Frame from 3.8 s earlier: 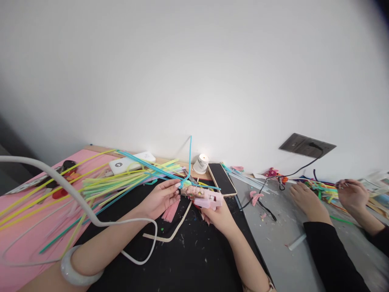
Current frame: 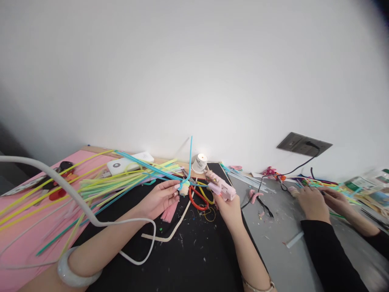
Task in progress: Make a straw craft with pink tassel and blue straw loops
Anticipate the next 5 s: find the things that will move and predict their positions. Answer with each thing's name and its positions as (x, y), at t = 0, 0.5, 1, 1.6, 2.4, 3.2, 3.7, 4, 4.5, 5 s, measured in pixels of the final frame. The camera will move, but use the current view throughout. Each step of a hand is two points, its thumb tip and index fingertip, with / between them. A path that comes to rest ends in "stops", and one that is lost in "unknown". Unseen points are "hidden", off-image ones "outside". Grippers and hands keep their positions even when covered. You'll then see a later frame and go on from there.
pink hot glue gun: (221, 187) (246, 189) (245, 197) (249, 200) stops
left hand: (179, 188)/(178, 184) (179, 188)/(177, 183) (182, 189)/(180, 184) (183, 194)/(186, 193) (180, 186)/(178, 179) (184, 188)/(181, 182) (184, 190)/(182, 182) (185, 190)/(182, 182) (184, 187)/(182, 181) (189, 193)/(187, 188)
right hand: (212, 189)/(211, 183) (247, 196)/(248, 190) (253, 199)/(254, 188) (206, 192)/(198, 188) (191, 205)/(186, 211) (186, 209)/(180, 213) (184, 208)/(178, 213) (183, 207)/(178, 214) (190, 201)/(186, 199) (192, 199)/(188, 193)

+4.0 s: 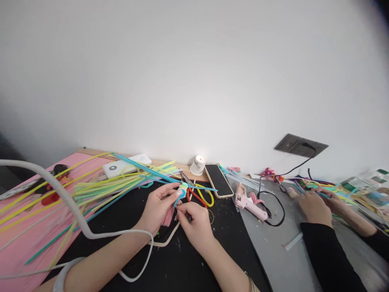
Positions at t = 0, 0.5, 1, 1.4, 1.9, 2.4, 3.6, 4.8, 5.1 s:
left hand: (182, 192)/(180, 184) (182, 190)/(180, 183) (187, 196)/(185, 190) (186, 197)/(184, 191) (189, 197)/(186, 193) (189, 195)/(187, 194) (187, 197)/(188, 196) (185, 195)/(186, 199) (185, 196)/(183, 203)
right hand: (181, 210)/(175, 217) (188, 203)/(184, 202) (190, 202)/(186, 196) (189, 202)/(184, 196) (189, 203)/(185, 199) (191, 203)/(187, 199) (191, 202)/(190, 198) (190, 205)/(189, 200) (190, 206)/(188, 202)

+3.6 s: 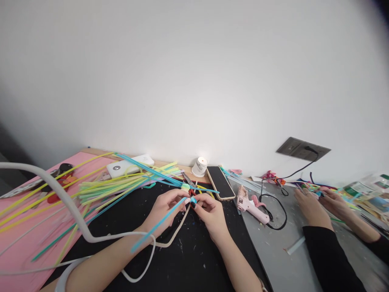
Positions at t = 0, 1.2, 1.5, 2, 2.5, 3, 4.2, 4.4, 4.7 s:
left hand: (189, 199)/(190, 198) (188, 197)/(188, 201) (187, 197)/(185, 205) (187, 198)/(185, 203) (187, 198)/(185, 201) (187, 198)/(186, 201) (186, 199)/(186, 198) stops
right hand: (193, 203)/(192, 200) (192, 206)/(191, 201) (192, 208)/(190, 204) (191, 209)/(189, 205) (190, 210)/(187, 206) (190, 208)/(189, 205) (200, 195)/(196, 200) (205, 193)/(205, 202) (204, 195)/(205, 209)

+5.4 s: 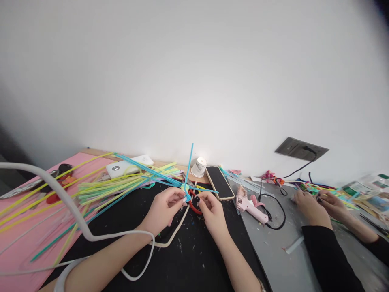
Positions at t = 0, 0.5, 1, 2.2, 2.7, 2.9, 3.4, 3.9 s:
left hand: (185, 199)/(185, 198) (187, 206)/(192, 208) (189, 202)/(186, 194) (191, 204)/(190, 200) stops

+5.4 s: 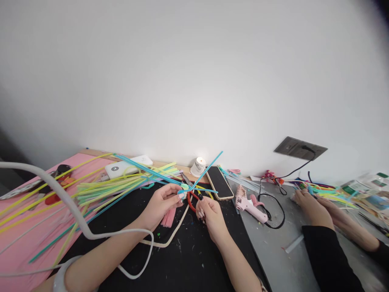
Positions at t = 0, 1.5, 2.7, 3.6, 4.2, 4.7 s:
pink hot glue gun: (247, 205) (247, 205) (247, 205) (247, 205) (243, 202) (243, 185)
blue and green straw craft: (184, 191) (184, 193) (187, 198) (187, 201) (185, 192) (185, 193)
left hand: (184, 194)/(182, 191) (188, 199)/(184, 195) (190, 208)/(188, 202) (191, 207)/(188, 203) (184, 197)/(182, 193) (185, 197)/(182, 192)
right hand: (200, 196)/(202, 213) (192, 208)/(195, 211) (198, 197)/(199, 203) (206, 192)/(201, 193) (249, 212)/(247, 201) (234, 192)/(232, 190)

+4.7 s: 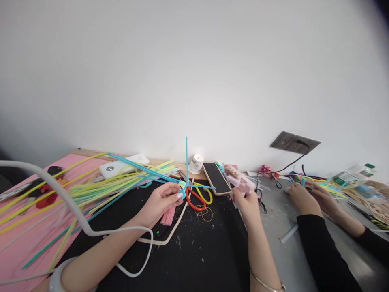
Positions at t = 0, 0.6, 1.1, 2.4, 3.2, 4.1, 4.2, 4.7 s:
pink hot glue gun: (240, 181) (210, 194) (209, 195) (206, 197) (209, 195) (210, 194) (211, 193) (213, 192)
right hand: (232, 187)/(230, 186) (204, 204)/(202, 200) (204, 205)/(200, 201) (202, 207)/(201, 204) (205, 206)/(204, 207) (206, 205)/(204, 206) (206, 204)/(207, 207) (207, 203)/(208, 208)

